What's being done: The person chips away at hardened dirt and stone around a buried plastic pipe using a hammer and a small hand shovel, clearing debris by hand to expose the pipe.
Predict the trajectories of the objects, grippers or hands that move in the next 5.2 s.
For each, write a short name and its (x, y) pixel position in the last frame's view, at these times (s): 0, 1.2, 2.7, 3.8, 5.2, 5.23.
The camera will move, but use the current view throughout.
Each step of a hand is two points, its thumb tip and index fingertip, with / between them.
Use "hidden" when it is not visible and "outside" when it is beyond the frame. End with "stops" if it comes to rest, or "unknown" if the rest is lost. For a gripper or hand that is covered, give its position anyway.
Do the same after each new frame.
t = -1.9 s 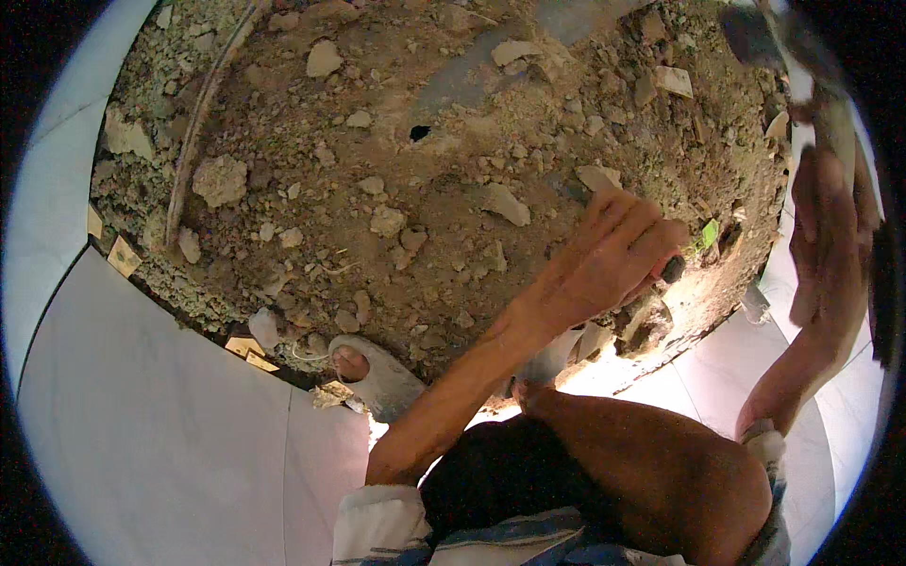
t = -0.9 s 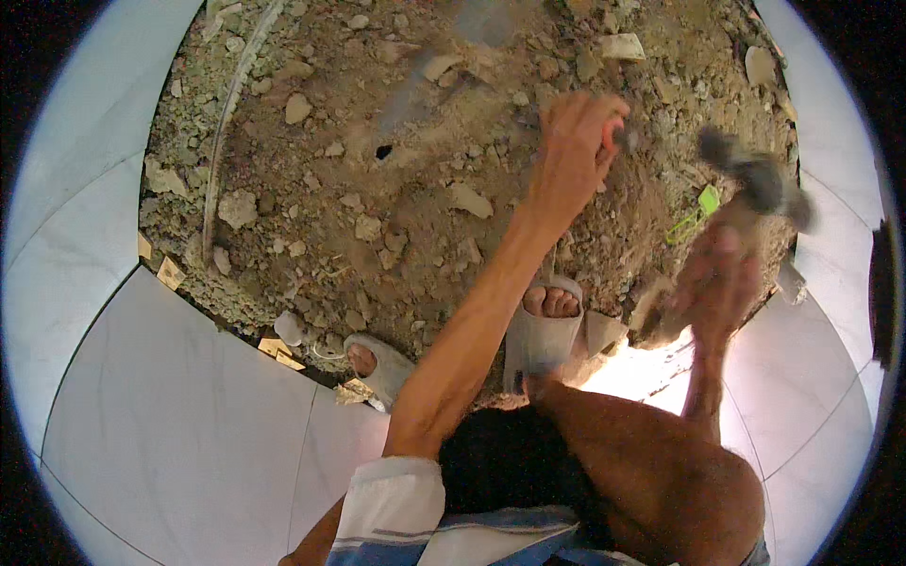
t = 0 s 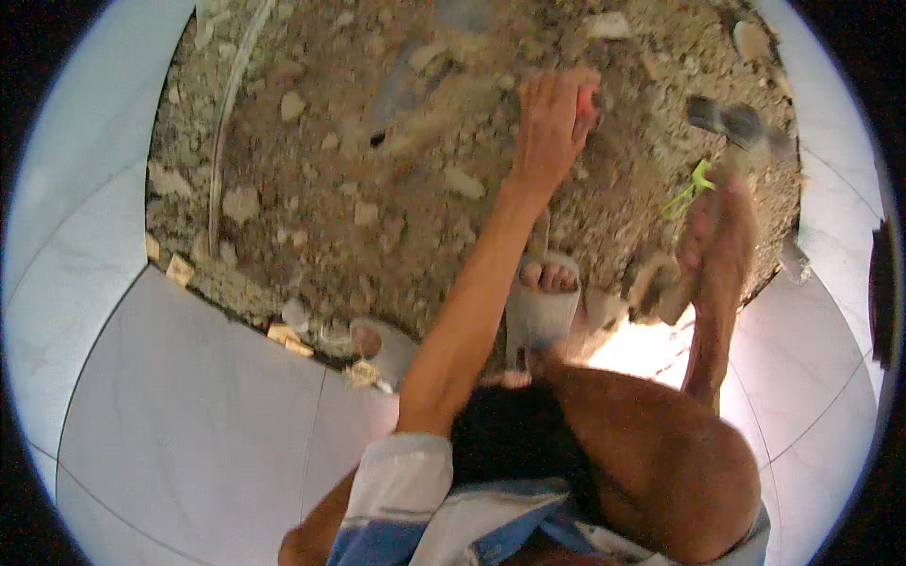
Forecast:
red-handled chisel: (566, 103) (573, 101) (465, 54) (591, 94) (565, 65) (569, 65)
wooden-handled hammer: (725, 181) (764, 185) (702, 154) (786, 187) (753, 167) (688, 136)
left hand: (583, 137)/(585, 108) (590, 113)/(591, 86) (493, 57)/(481, 43) (624, 97)/(615, 86) (596, 79)/(575, 71) (595, 79)/(573, 70)
right hand: (731, 184)/(701, 181) (764, 170)/(728, 170) (699, 141)/(682, 164) (778, 168)/(765, 159) (764, 141)/(735, 135) (741, 133)/(717, 137)

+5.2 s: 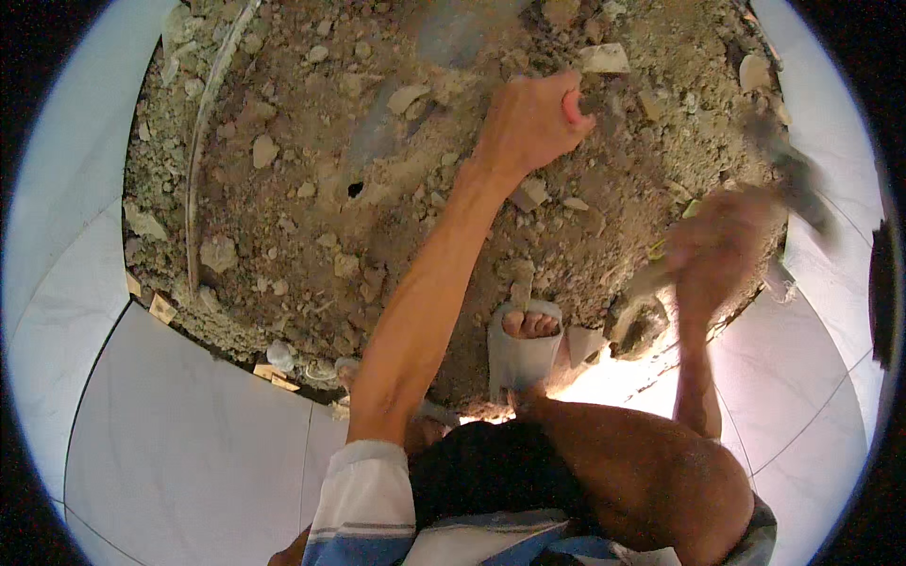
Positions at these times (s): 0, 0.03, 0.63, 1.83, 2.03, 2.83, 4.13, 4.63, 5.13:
red-handled chisel: (552, 106) (557, 106) (563, 104) (490, 19) (434, 116) (384, 89) (470, 44) (469, 27) (463, 19)
wooden-handled hammer: (743, 224) (678, 189) (795, 192) (709, 166) (674, 183) (669, 202) (721, 66) outside hidden
left hand: (585, 121)/(562, 114) (584, 121)/(561, 112) (595, 120)/(572, 112) (542, 17)/(516, 15) (461, 56)/(463, 79) (402, 91)/(383, 58) outside/(473, 4) outside/(477, 6) outside/(475, 4)
right hand: (758, 200)/(728, 189) (735, 191)/(708, 189) (769, 176)/(737, 173) (707, 163)/(682, 193) (671, 173)/(652, 194) (456, 104)/(461, 66) outside outside unknown

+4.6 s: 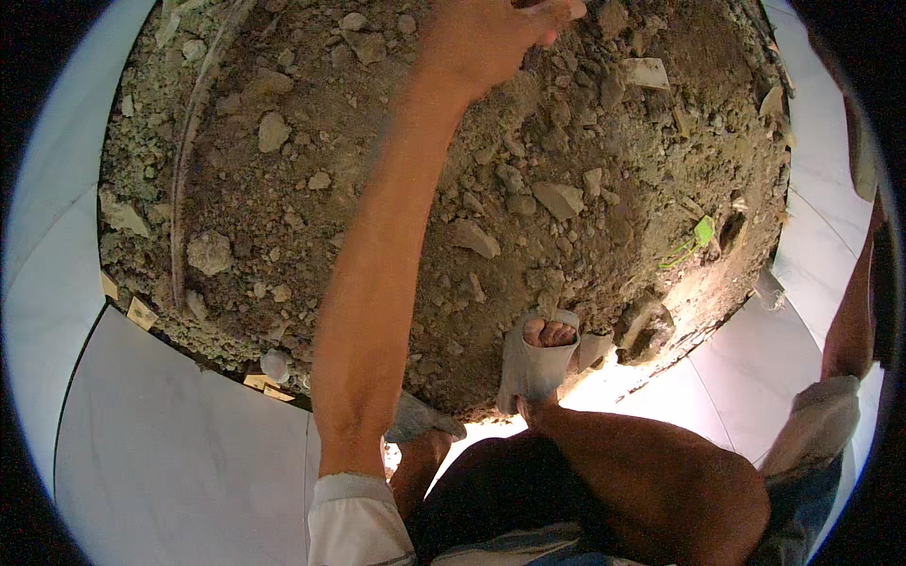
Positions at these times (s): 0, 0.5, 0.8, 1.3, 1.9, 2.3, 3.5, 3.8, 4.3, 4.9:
red-handled chisel: (544, 23) (536, 13) (546, 7) (558, 90) (502, 118) (515, 166) (195, 377) (176, 385) (226, 353) (199, 347)
wooden-handled hammer: hidden hidden hidden hidden (750, 152) (727, 155) (685, 204) stops
left hand: outside/(555, 3) outside outside/(553, 4) (577, 105)/(563, 85) (530, 126)/(508, 101) (539, 151)/(530, 132) (135, 402)/(121, 347) (129, 405)/(110, 349) (158, 362)/(149, 307) (152, 353)/(134, 312)

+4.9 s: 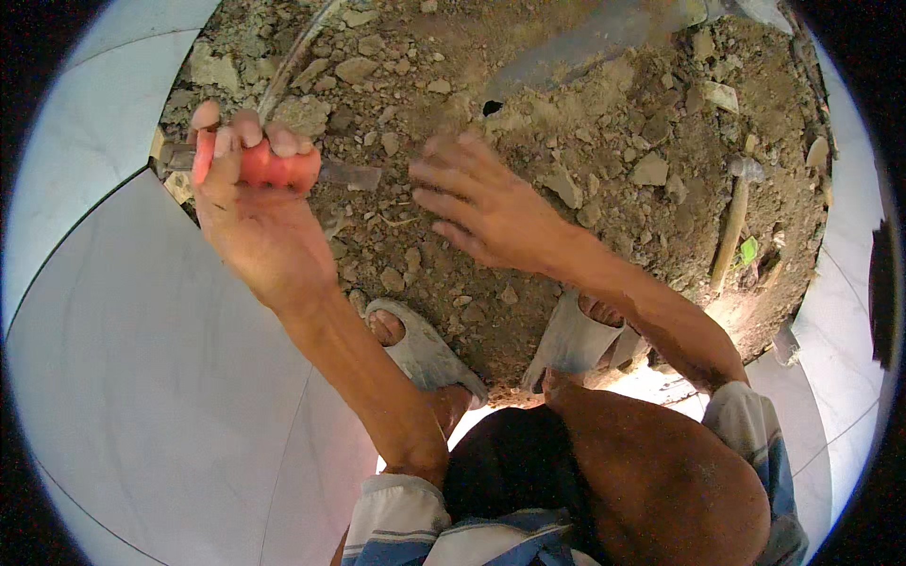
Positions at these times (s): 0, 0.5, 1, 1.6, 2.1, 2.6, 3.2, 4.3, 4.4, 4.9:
red-handled chisel: (272, 166) (377, 121) (272, 144) (308, 159) (607, 162) (550, 122) (521, 107) (426, 68) (425, 73) (419, 71)
wooden-handled hammer: (736, 216) (736, 216) (736, 216) (736, 216) (741, 214) (772, 218) (680, 158) outside outside outside
left hand: (218, 142)/(216, 105) (419, 120)/(383, 102) (329, 99)/(316, 107) (254, 96)/(291, 84) (649, 204)/(658, 176) (592, 140)/(607, 110) (556, 110)/(563, 70) (443, 11)/(431, 13) (441, 15)/(430, 16) (430, 20)/(423, 30)
right hand: (443, 223)/(414, 188) (467, 292)/(433, 246) (427, 287)/(399, 257) (466, 245)/(453, 215) (733, 216)/(749, 203) (773, 207)/(759, 194) (675, 156)/(642, 153) (478, 78)/(466, 19) (439, 97)/(419, 39) (392, 36)/(352, 6)

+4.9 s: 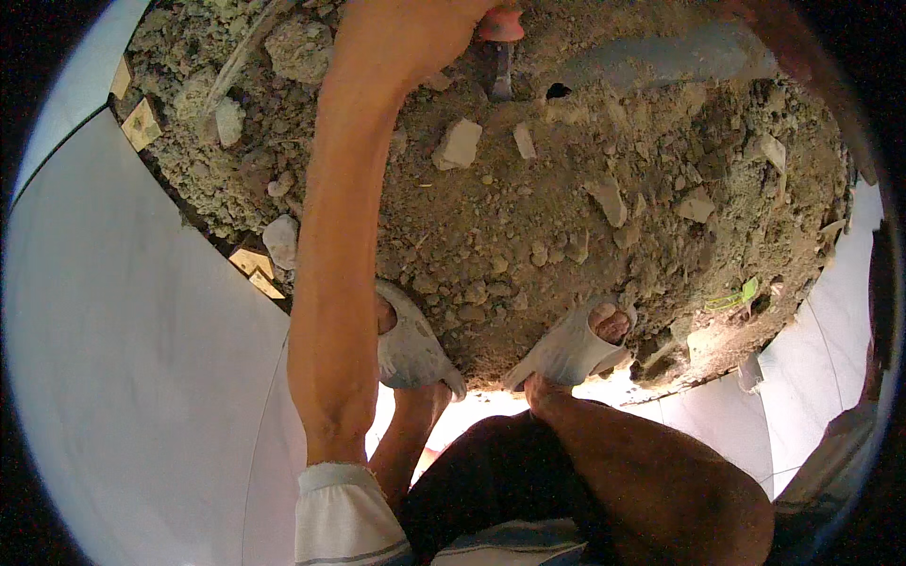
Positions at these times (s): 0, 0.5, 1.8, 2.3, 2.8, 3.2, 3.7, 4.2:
red-handled chisel: (501, 25) (503, 11) (406, 144) (528, 182) (549, 162) (557, 149) (582, 142) (589, 210)
wooden-handled hammer: hidden hidden (781, 100) (815, 117) hidden hidden outside outside
left hand: outside (536, 2)/outside (446, 147)/(438, 105) (530, 203)/(497, 111) (550, 170)/(514, 117) (544, 159)/(514, 106) (589, 141)/(562, 101) (615, 191)/(598, 177)

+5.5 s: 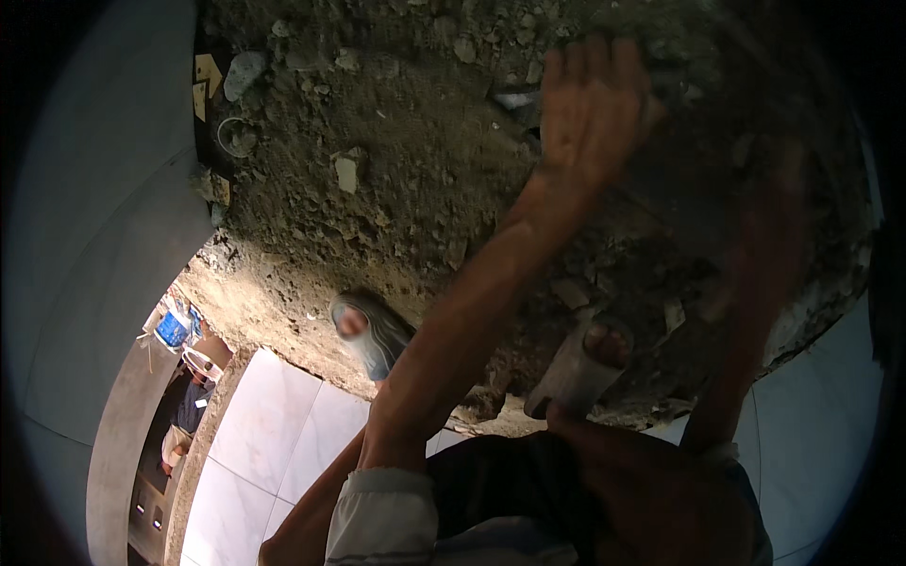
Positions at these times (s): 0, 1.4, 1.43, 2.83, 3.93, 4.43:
red-handled chisel: (595, 96) (441, 204) (456, 198) (420, 98) (425, 163) (623, 256)
wooden-handled hammer: (776, 170) (706, 216) (704, 214) (687, 245) (712, 242) (736, 274)
large flat stone shard: hidden (433, 138) (439, 133) (240, 241) stops
left hand: (642, 93)/(619, 64) (483, 187)/(449, 167) (492, 177)/(454, 154) (424, 60)/(422, 64) (372, 113)/(398, 103) (642, 263)/(650, 237)
right hand: (748, 189)/(757, 163) (696, 226)/(689, 201) (691, 225)/(686, 202) (678, 257)/(683, 234) (684, 247)/(712, 221) (714, 270)/(733, 246)

